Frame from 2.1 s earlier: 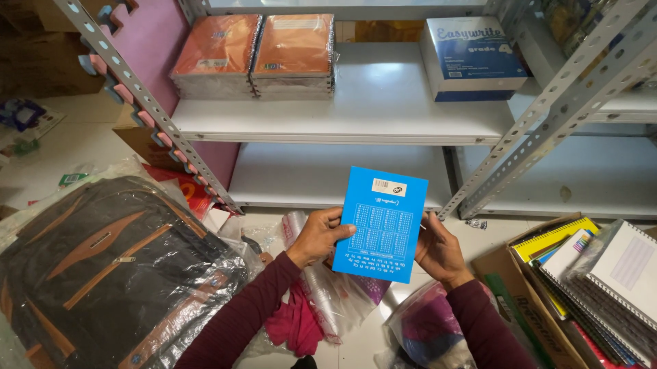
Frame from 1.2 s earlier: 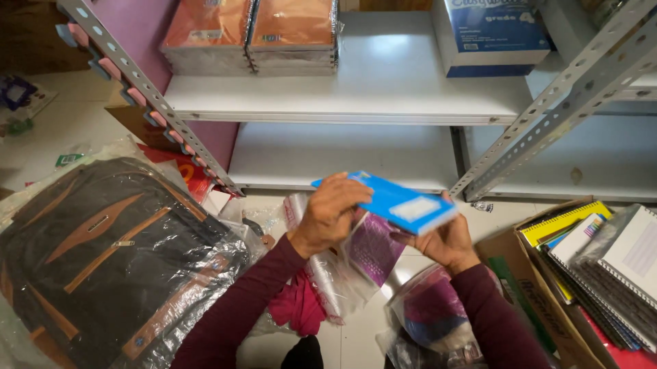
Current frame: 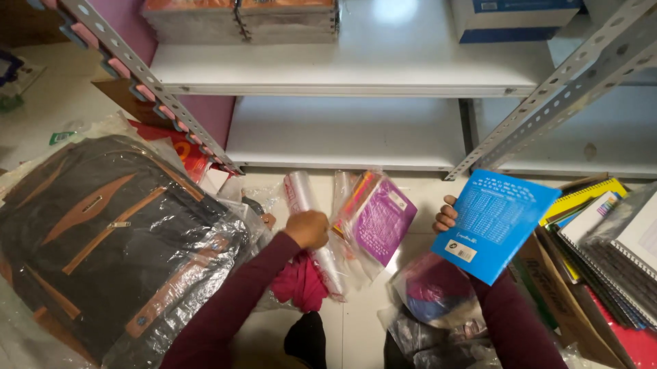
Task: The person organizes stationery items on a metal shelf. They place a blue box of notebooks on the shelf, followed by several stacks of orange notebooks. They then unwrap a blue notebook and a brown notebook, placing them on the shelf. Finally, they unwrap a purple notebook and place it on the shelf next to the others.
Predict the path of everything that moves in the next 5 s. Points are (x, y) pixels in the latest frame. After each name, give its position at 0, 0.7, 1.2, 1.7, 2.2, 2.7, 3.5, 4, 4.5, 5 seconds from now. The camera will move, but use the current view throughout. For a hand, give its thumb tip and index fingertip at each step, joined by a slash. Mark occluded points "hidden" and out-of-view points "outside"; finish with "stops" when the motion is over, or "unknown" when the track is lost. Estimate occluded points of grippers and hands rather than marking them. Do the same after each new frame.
blue notebook: (495, 225) (459, 270) (407, 297) (426, 290) (409, 297) (402, 300) (419, 272) (469, 252) (491, 258) (498, 281)
clear plastic bag of notebooks: (376, 218) (381, 214) (391, 209) (378, 217) (366, 227) (365, 226) (377, 213) (434, 202) (447, 208) (453, 224)
left hand: (323, 237)/(321, 230) (347, 218)/(358, 213) (370, 196)/(378, 196) (363, 176)/(370, 172) (364, 250)/(369, 241) (345, 251)/(340, 252) (355, 230)/(359, 221) (388, 227)/(394, 220) (434, 210)/(418, 201) (444, 197)/(436, 202)
right hand: (476, 204)/(448, 200) (422, 223)/(410, 243) (385, 240)/(392, 251) (411, 219)/(414, 235) (385, 236)/(391, 247) (381, 236)/(386, 248) (414, 212)/(413, 223) (485, 200)/(480, 212) (501, 207)/(490, 214) (506, 226)/(501, 236)

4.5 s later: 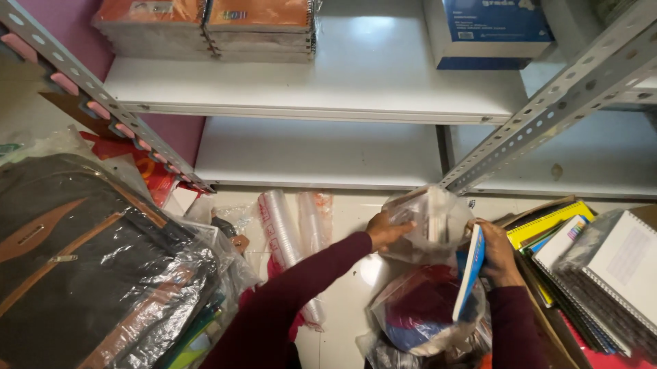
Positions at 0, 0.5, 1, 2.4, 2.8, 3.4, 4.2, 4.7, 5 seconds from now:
blue notebook: (470, 273) (478, 296) (474, 272) (366, 315) (351, 278) (355, 228) (339, 218) (324, 233) (323, 235)
clear plastic bag of notebooks: (427, 223) (441, 254) (442, 291) (360, 260) (335, 252) (310, 273) (261, 316) stops
brown notebook: hidden hidden hidden (374, 232) (360, 224) hidden hidden (355, 238) (355, 238)
left hand: (414, 225)/(398, 216) (424, 214)/(416, 220) (430, 230)/(420, 232) (342, 226)/(337, 225) (338, 264)/(340, 257) (315, 237)/(320, 224) (294, 202)/(298, 175) (299, 193)/(306, 170) (302, 194)/(310, 173)
right hand: (479, 222)/(468, 229) (484, 240)/(480, 250) (540, 238)/(512, 238) (346, 260)/(362, 269) (368, 218)/(368, 237) (393, 232)/(387, 217) (371, 236)/(370, 220) (346, 268)/(340, 261) (345, 272)/(340, 267)

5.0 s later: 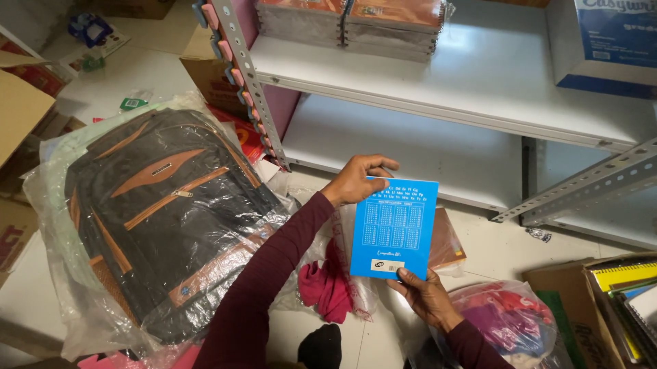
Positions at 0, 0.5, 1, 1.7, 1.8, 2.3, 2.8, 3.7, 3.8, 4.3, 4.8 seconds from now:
blue notebook: (393, 229) (392, 229) (374, 254) (348, 275) (356, 289) (411, 281) (435, 259) (443, 263) (445, 264) (466, 264) (471, 264)
clear plastic bag of notebooks: (431, 241) (431, 241) (431, 241) (444, 219) (436, 219) (434, 210) (417, 218) (432, 221) (435, 221) (442, 225) (447, 226)
brown notebook: (439, 240) (439, 240) (439, 240) (439, 240) (439, 240) (439, 240) hidden hidden hidden (433, 227) (437, 228)
left hand: (386, 184)/(397, 166) (385, 185)/(396, 169) (366, 236)/(377, 218) (338, 269)/(348, 248) (345, 282)/(359, 269) (370, 231)/(380, 234) (378, 239)/(379, 236) (388, 231)/(387, 223) (393, 228)/(390, 223) (383, 215)/(386, 213) (390, 245)/(386, 243)
right hand: (403, 270)/(398, 264) (402, 271)/(398, 265) (404, 285)/(400, 276) (397, 264)/(405, 258) (401, 264)/(409, 265) (432, 272)/(423, 264) (460, 258)/(454, 250) (468, 263)/(461, 254) (469, 264)/(464, 254) (490, 266)/(485, 257) (495, 266)/(492, 257)

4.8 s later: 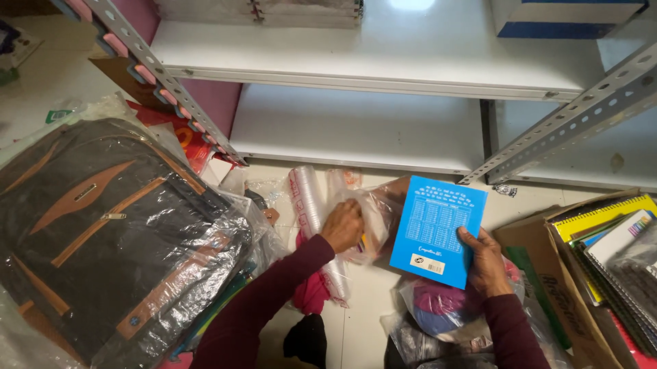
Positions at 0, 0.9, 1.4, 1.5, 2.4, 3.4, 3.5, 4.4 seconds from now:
blue notebook: (438, 232) (440, 233) (440, 233) (441, 232) (438, 229) (401, 210) (401, 210) (402, 226)
brown notebook: (389, 208) (394, 215) (394, 215) (394, 214) (346, 232) (415, 239) (415, 239) (403, 234)
left hand: (358, 226)/(354, 225) (367, 229)/(363, 223) (369, 237)/(367, 223) (373, 236)/(376, 202) (320, 222)/(318, 209) (400, 296)/(416, 280) (400, 296)/(417, 280) (397, 288)/(415, 270)
right hand: (460, 231)/(457, 222) (464, 230)/(459, 224) (463, 231)/(458, 225) (463, 230)/(458, 225) (458, 230)/(451, 225) (446, 227)/(429, 224) (448, 227)/(429, 223) (459, 219)/(423, 217)

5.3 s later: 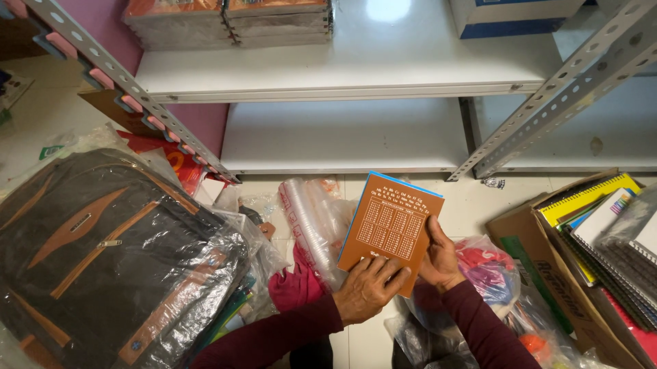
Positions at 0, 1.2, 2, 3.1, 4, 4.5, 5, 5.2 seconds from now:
blue notebook: (391, 228) (392, 233) (392, 235) (398, 234) (410, 227) stops
brown notebook: (391, 235) (388, 240) (387, 238) (380, 235) (332, 197) (333, 196) (339, 196) (345, 197)
left hand: (389, 288)/(406, 269) (357, 233)/(359, 218) (353, 231)/(359, 223) (353, 233)/(356, 222) (306, 207)/(306, 190) (306, 207)/(308, 191) (312, 207)/(316, 189) (316, 209)/(320, 190)
right hand: (436, 217)/(411, 211) (420, 222)/(398, 221) (404, 225)/(396, 223) (418, 225)/(401, 221) (451, 215)/(426, 210) (440, 221)/(428, 214) (447, 217)/(426, 213) (445, 217)/(425, 213)

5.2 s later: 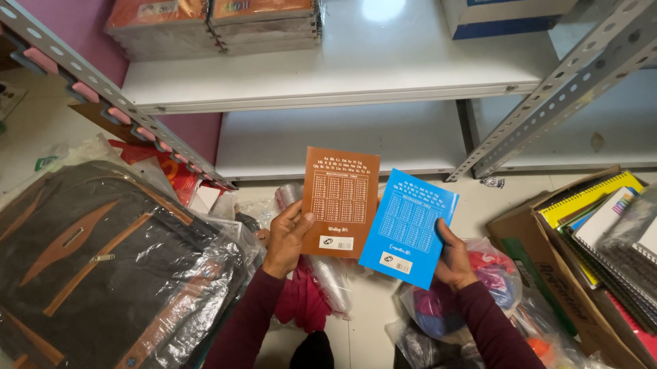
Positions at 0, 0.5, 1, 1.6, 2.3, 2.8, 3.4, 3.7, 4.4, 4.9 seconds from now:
blue notebook: (409, 228) (410, 230) (412, 230) (410, 232) (413, 233) (414, 233) (414, 235) (413, 236) (400, 233) (303, 201)
brown notebook: (340, 202) (340, 202) (333, 200) (331, 199) (350, 211) (349, 212) (357, 219) (374, 231) (403, 225) (307, 196)
left hand: (311, 215)/(315, 196) (312, 216)/(313, 195) (306, 214)/(306, 193) (303, 213)/(304, 193) (320, 220)/(323, 201) (321, 223)/(324, 204) (330, 228)/(334, 208) (342, 235)/(345, 215) (367, 252)/(374, 245) (295, 213)/(291, 196)
right hand: (443, 219)/(423, 215) (429, 227)/(422, 219) (429, 229)/(422, 220) (426, 234)/(420, 224) (429, 233)/(420, 224) (431, 233)/(421, 226) (430, 232)/(418, 226) (427, 229)/(412, 224) (423, 228)/(411, 221) (341, 258)/(358, 215)

